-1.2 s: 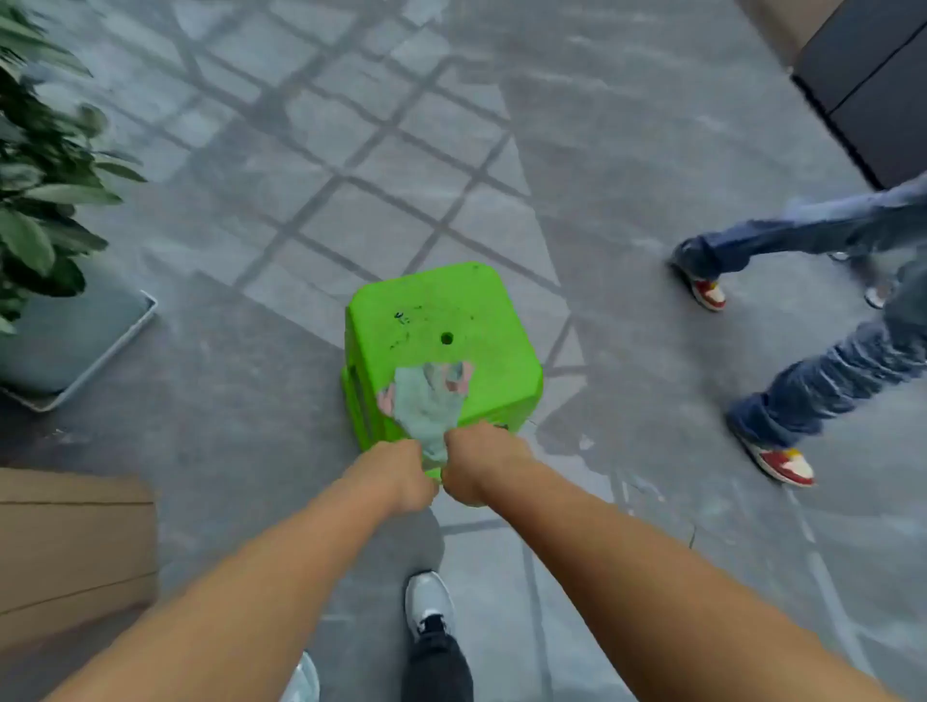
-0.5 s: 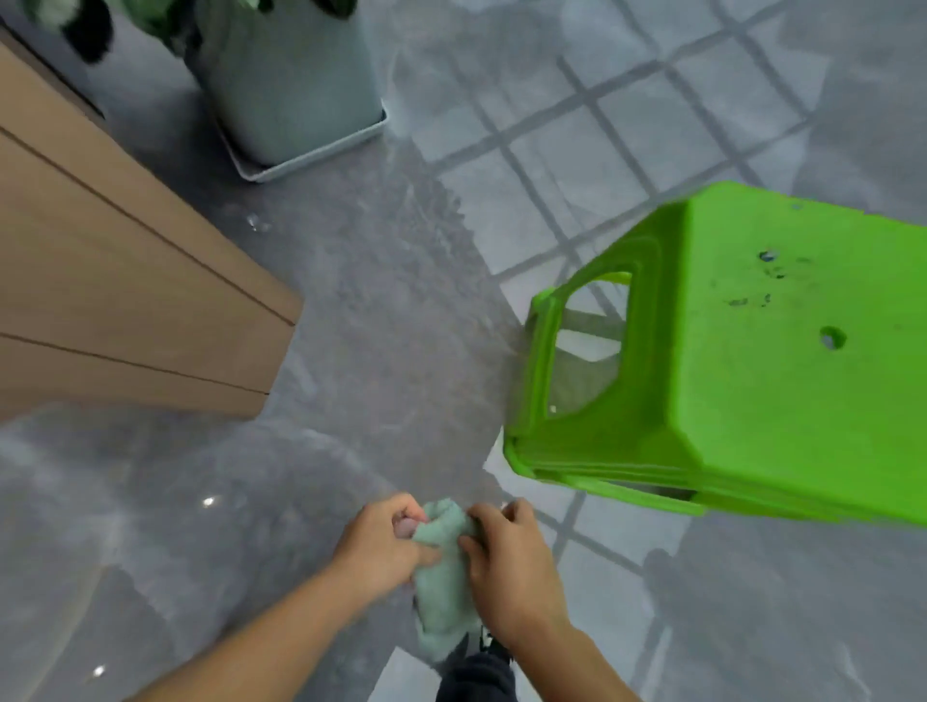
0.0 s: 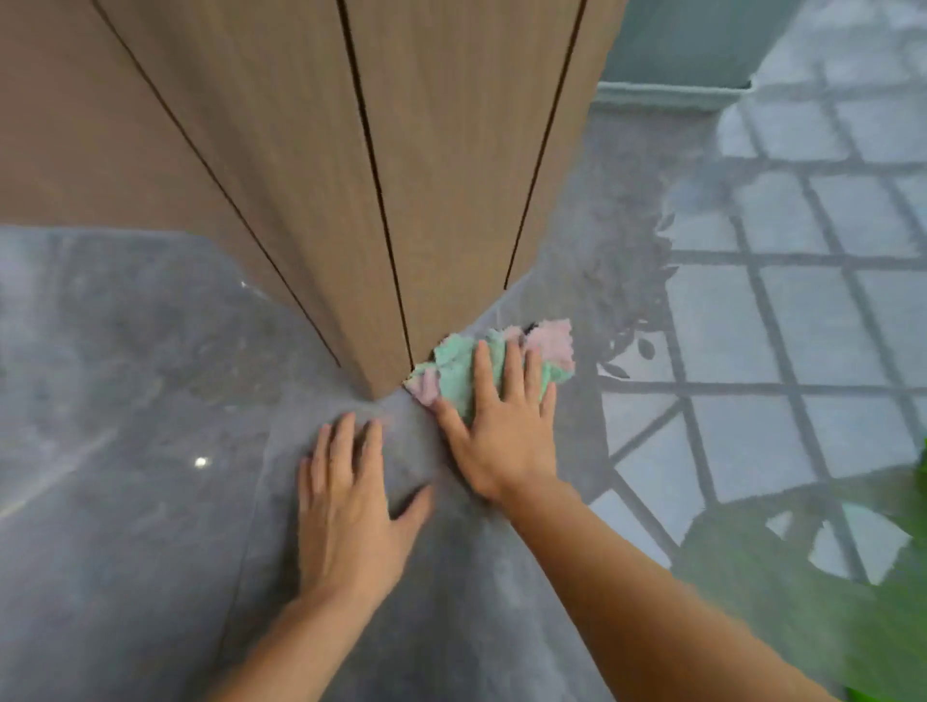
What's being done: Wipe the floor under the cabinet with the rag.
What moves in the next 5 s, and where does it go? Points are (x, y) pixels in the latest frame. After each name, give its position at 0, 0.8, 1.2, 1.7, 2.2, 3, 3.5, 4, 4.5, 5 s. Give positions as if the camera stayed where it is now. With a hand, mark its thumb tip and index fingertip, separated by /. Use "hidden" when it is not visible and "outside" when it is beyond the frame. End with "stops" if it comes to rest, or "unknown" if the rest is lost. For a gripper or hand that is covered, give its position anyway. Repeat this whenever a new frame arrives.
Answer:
green and pink rag: (485, 366) (451, 374) (412, 409) (401, 417) (206, 320) (177, 314) (189, 332) (398, 443) (349, 485) (445, 409)
left hand: (426, 493)/(382, 432) (398, 499)/(337, 448) (392, 500)/(331, 452) (362, 516)/(321, 468) (279, 523)/(242, 475) (282, 524)/(247, 477) (278, 522)/(240, 474) stops
right hand: (443, 395)/(484, 342) (464, 400)/(456, 347) (422, 452)/(409, 396) (390, 462)/(399, 388) (206, 350)/(195, 302) (189, 340)/(176, 298) (193, 349)/(181, 307) (409, 469)/(382, 424) (306, 561)/(311, 482) (381, 460)/(412, 404)

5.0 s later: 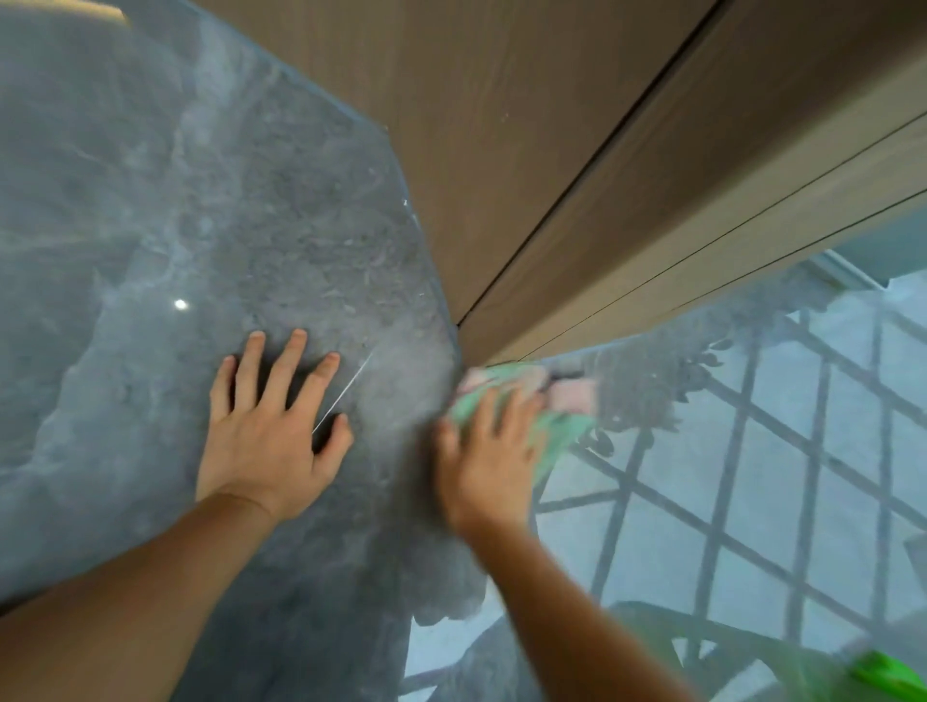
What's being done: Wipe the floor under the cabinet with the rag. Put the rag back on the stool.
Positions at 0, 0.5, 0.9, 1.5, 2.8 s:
green and pink rag: (524, 410) (602, 419) (396, 347) (426, 415) outside
left hand: (337, 421)/(323, 360) (334, 418)/(321, 361) (337, 421)/(321, 367) (360, 411)/(333, 371) outside
right hand: (449, 421)/(494, 388) (554, 428)/(595, 402) (374, 395)/(384, 322) (484, 446)/(512, 401) unknown

